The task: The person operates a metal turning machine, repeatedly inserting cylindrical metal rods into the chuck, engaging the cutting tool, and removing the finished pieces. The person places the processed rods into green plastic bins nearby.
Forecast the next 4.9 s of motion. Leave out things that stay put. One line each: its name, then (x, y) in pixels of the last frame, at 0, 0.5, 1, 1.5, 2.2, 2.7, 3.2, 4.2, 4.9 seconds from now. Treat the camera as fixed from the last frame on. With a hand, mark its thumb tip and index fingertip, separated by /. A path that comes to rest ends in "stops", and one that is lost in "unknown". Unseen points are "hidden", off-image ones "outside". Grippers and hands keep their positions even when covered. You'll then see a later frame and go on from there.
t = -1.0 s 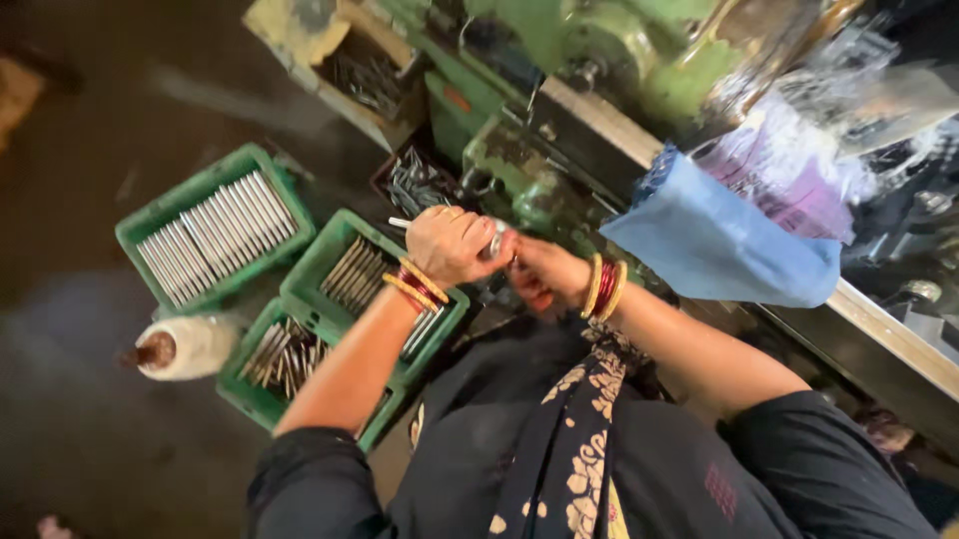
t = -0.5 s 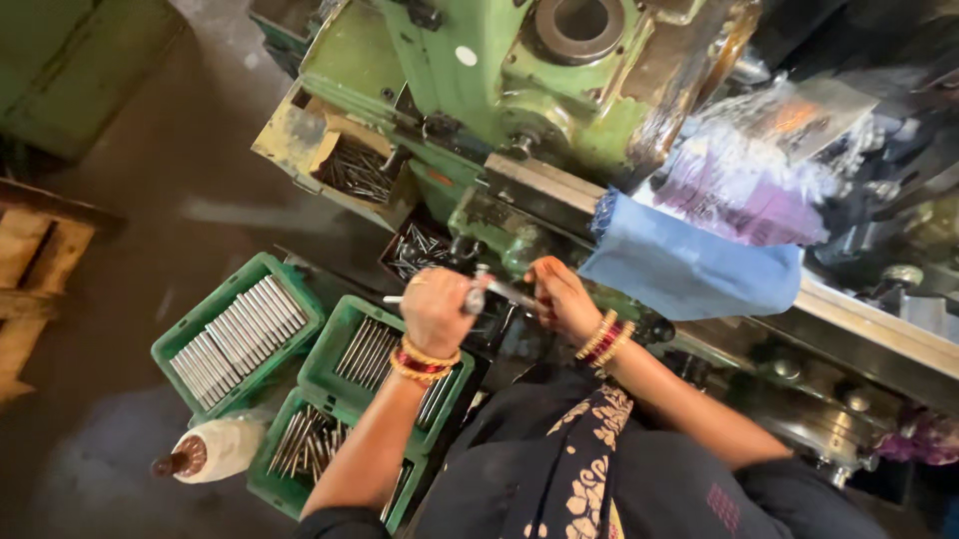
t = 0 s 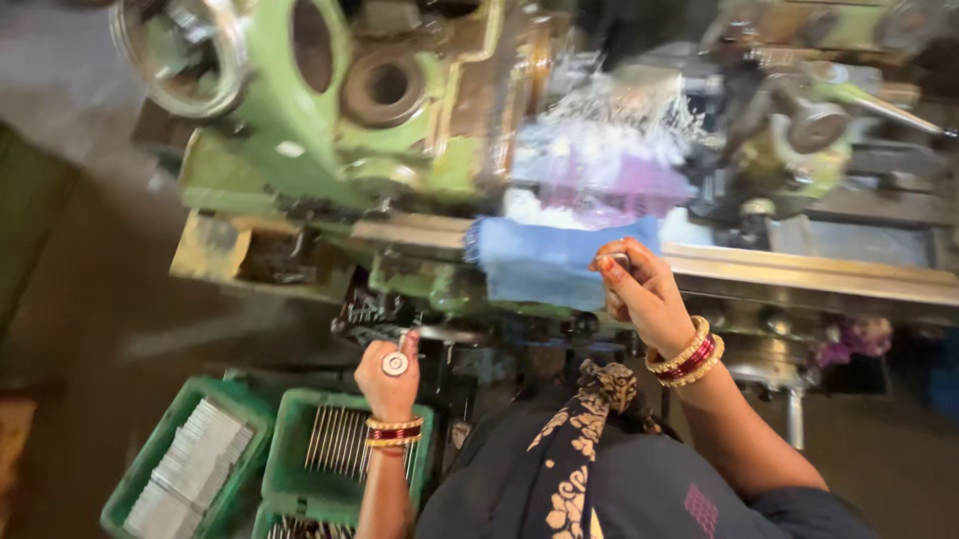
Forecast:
steel rod with round clamp collar: (394, 362) (421, 342) (446, 337) (473, 338) (502, 332) (534, 312) (612, 222) (645, 125) (646, 120)
steel rod with round clamp collar: hidden hidden hidden hidden hidden hidden (710, 53) (648, 89) (639, 87)
small metal hex key: (613, 260) (761, 245) (796, 238) (789, 240) (786, 242) (810, 236) (952, 179) hidden hidden
machine lever with black ball knob: (896, 114) (896, 114) (896, 114) (896, 114) (896, 114) (896, 114) (896, 114) (861, 120) (860, 118)
left hand: (413, 333)/(397, 361) (441, 307)/(428, 337) (466, 299)/(450, 331) (492, 301)/(474, 333) (523, 296)/(500, 323) (556, 278)/(532, 303) (661, 185)/(618, 200) (629, 78)/(629, 81) (630, 77)/(630, 84)
right hand: (609, 263)/(599, 268) (753, 247)/(740, 254) (786, 241)/(773, 246) (781, 244)/(769, 249) (777, 246)/(765, 252) (800, 239)/(788, 244) (921, 172)/(921, 177) (912, 142)/(917, 126) (913, 140)/(915, 125)

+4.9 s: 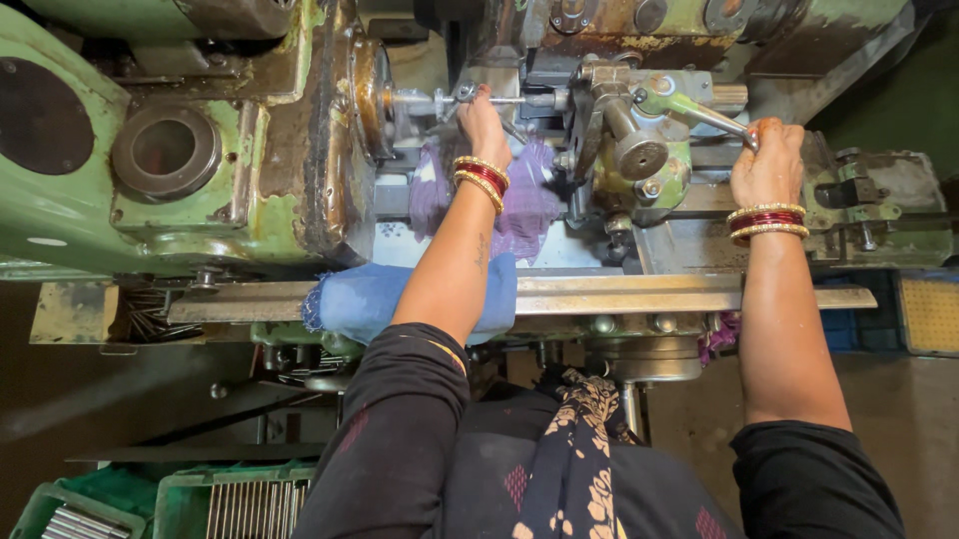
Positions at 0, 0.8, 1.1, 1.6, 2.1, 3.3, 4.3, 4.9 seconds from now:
steel rod with round clamp collar: (509, 130) (495, 122) (488, 123) (478, 108) (480, 98) hidden hidden hidden
steel rod with round clamp collar: (491, 100) (498, 113) (498, 148) (488, 134) (486, 133) (208, 459) (279, 482) outside
small metal hex key: hidden hidden hidden hidden hidden (286, 408) (321, 431) hidden
machine lever with black ball knob: (710, 118) (696, 137) (712, 122) (704, 124) (726, 116) hidden hidden hidden
left hand: (484, 87)/(488, 92) (460, 85)/(468, 95) (463, 97)/(473, 105) (450, 89)/(456, 92) (462, 86)/(468, 95) (247, 428)/(224, 432) (301, 472)/(303, 467) (308, 531)/(300, 523)
right hand: (753, 145)/(753, 130) (733, 154)/(744, 151) (749, 137)/(751, 137) (741, 148)/(745, 140) (920, 230)/(927, 204) (304, 409)/(303, 413) (320, 427)/(327, 430) (442, 374)/(450, 376)

